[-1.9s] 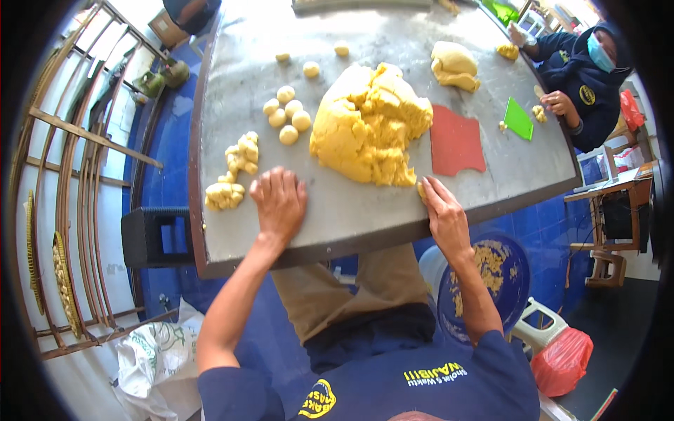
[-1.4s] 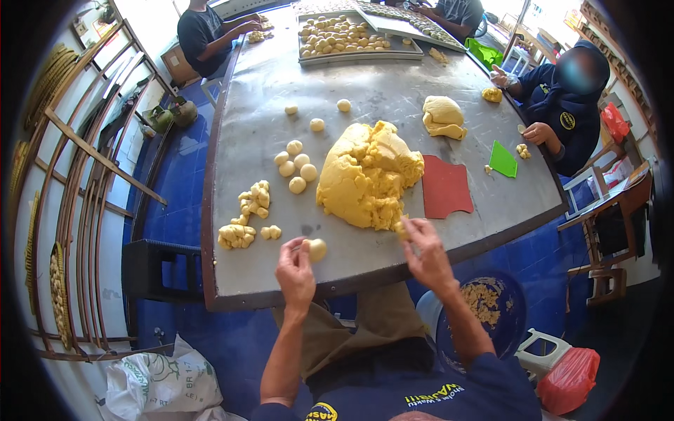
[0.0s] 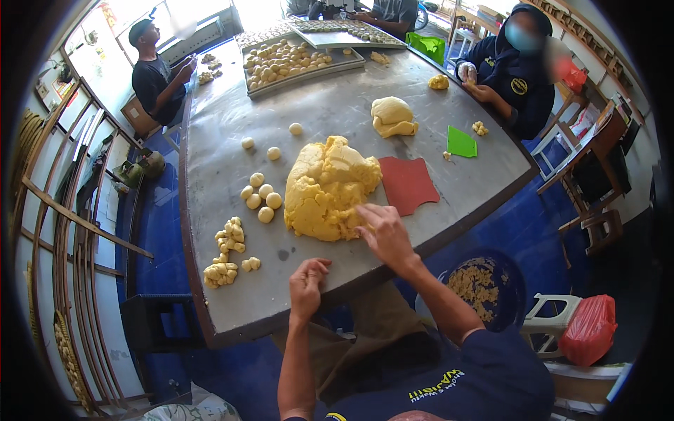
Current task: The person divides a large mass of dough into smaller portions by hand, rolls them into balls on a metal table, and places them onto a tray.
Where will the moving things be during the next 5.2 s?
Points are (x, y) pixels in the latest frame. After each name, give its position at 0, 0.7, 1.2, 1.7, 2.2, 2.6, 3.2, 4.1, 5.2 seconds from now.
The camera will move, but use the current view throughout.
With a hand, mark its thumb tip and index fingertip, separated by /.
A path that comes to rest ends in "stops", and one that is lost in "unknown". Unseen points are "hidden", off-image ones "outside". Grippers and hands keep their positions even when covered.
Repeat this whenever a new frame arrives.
small pale dough ball: hidden hidden hidden (262, 245) (237, 165) stops
small pale dough ball: (246, 265) (246, 265) (242, 269) (238, 273) (234, 276) (257, 279) (293, 281) (311, 271) (334, 279)
lump of yellow filling: hidden hidden hidden hidden (370, 226) (380, 223) (371, 228) (360, 245) hidden
left hand: (315, 262)/(324, 272) (285, 278)/(283, 275) (264, 242)/(263, 246) (256, 273)/(253, 252) (247, 284)/(244, 269) (283, 249)/(273, 255) (290, 245)/(281, 243) (302, 263)/(305, 259) (347, 269)/(337, 265)
right hand: (358, 233)/(357, 210) (369, 233)/(365, 221) (370, 231)/(365, 218) (375, 230)/(369, 216) (370, 233)/(366, 212) (381, 234)/(374, 218) (383, 231)/(373, 221) (365, 252)/(359, 229) (335, 273)/(325, 245)

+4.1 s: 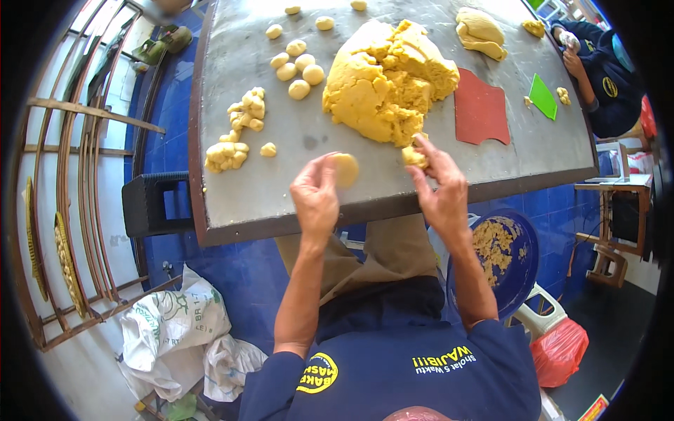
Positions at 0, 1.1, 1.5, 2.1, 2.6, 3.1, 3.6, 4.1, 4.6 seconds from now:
small pale dough ball: (343, 169) (367, 189) (341, 161) (314, 168) (316, 169) (284, 34) stops
left hand: (334, 157)/(338, 153) (386, 180)/(377, 171) (326, 142)/(349, 158) (309, 161)/(304, 158) (304, 124)/(299, 124) (296, 142)/(291, 129) (513, 328)/(513, 306) (493, 411)/(499, 399) outside/(482, 402)
right hand: (416, 167)/(418, 138) (373, 180)/(371, 143) (412, 142)/(416, 123) (427, 152)/(431, 133) (428, 151)/(431, 131) (431, 152)/(429, 133) (371, 168)/(359, 151) (243, 222)/(228, 216) (218, 212)/(208, 207)

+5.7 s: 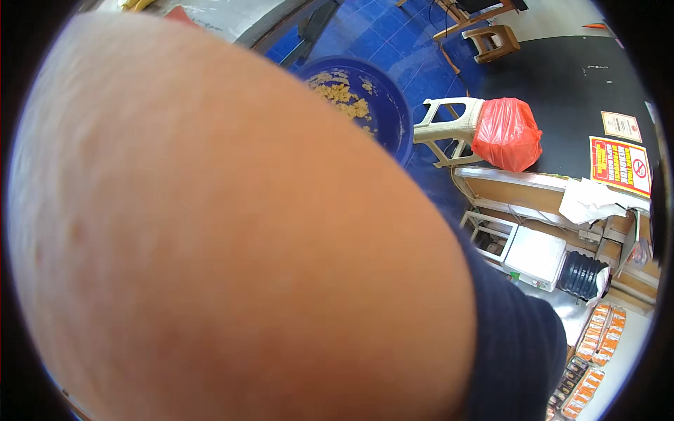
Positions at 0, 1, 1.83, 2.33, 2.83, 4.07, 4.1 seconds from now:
small pale dough ball: hidden hidden (96, 247) hidden hidden (128, 173) (133, 164)
left hand: (294, 337)/(230, 320) (190, 332)/(153, 329) (101, 247)/(88, 242) (112, 232)/(112, 240) (104, 199)/(93, 203) (107, 188)/(113, 177) (109, 183)/(116, 171)
right hand: (77, 337)/(74, 339) (75, 340)/(73, 342) (147, 130)/(136, 118) (145, 134)/(134, 122) (166, 109)/(146, 95) (142, 147)/(121, 134) (136, 158)/(116, 144)

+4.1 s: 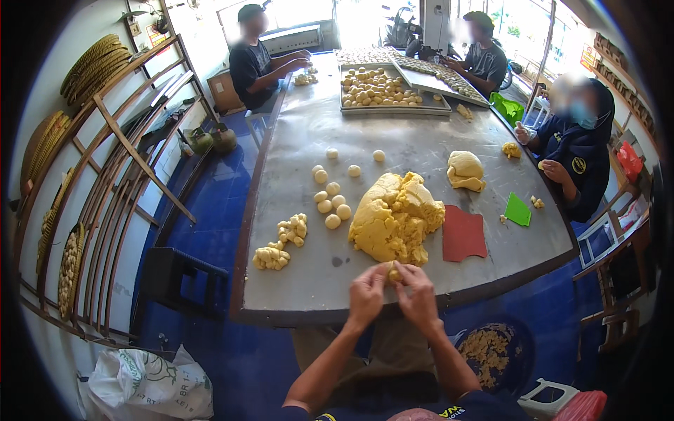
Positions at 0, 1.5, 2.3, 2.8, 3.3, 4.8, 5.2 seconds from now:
small pale dough ball: (391, 275) (352, 271) (336, 284) (339, 287) (379, 155) stops
lump of yellow filling: hidden hidden hidden (419, 261) (426, 263) (424, 257) (435, 252)
left hand: (376, 267)/(382, 266) (355, 273)/(355, 270) (328, 252)/(324, 258) (336, 278)/(333, 263) (304, 230)/(298, 222) (337, 286)/(332, 278) (344, 254)/(332, 246)
right hand: (406, 281)/(406, 259) (424, 266)/(423, 252) (422, 269)/(423, 252) (425, 267)/(424, 252) (431, 273)/(429, 252) (434, 258)/(429, 246) (443, 258)/(436, 241)

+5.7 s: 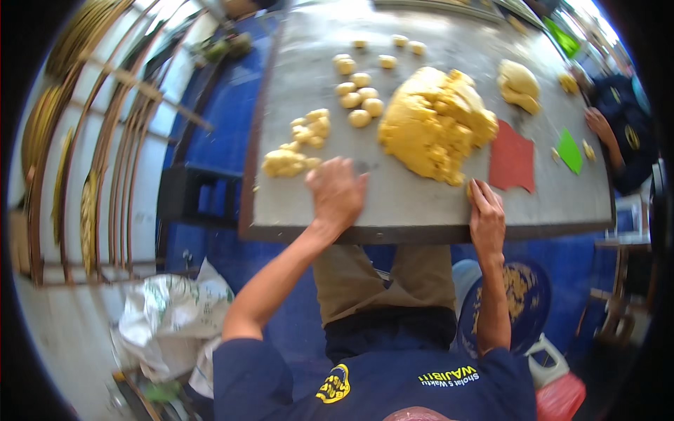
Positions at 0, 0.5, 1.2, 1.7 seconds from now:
small pale dough piece: hidden (376, 193) (401, 198) hidden
lump of yellow filling: (471, 191) (450, 189) hidden hidden
left hand: (361, 178)/(350, 168) (368, 185)/(372, 182) (413, 206)/(408, 196) (406, 189)/(409, 199)
right hand: (481, 204)/(477, 180) (455, 204)/(453, 179) (405, 216)/(400, 198) (441, 179)/(456, 139)

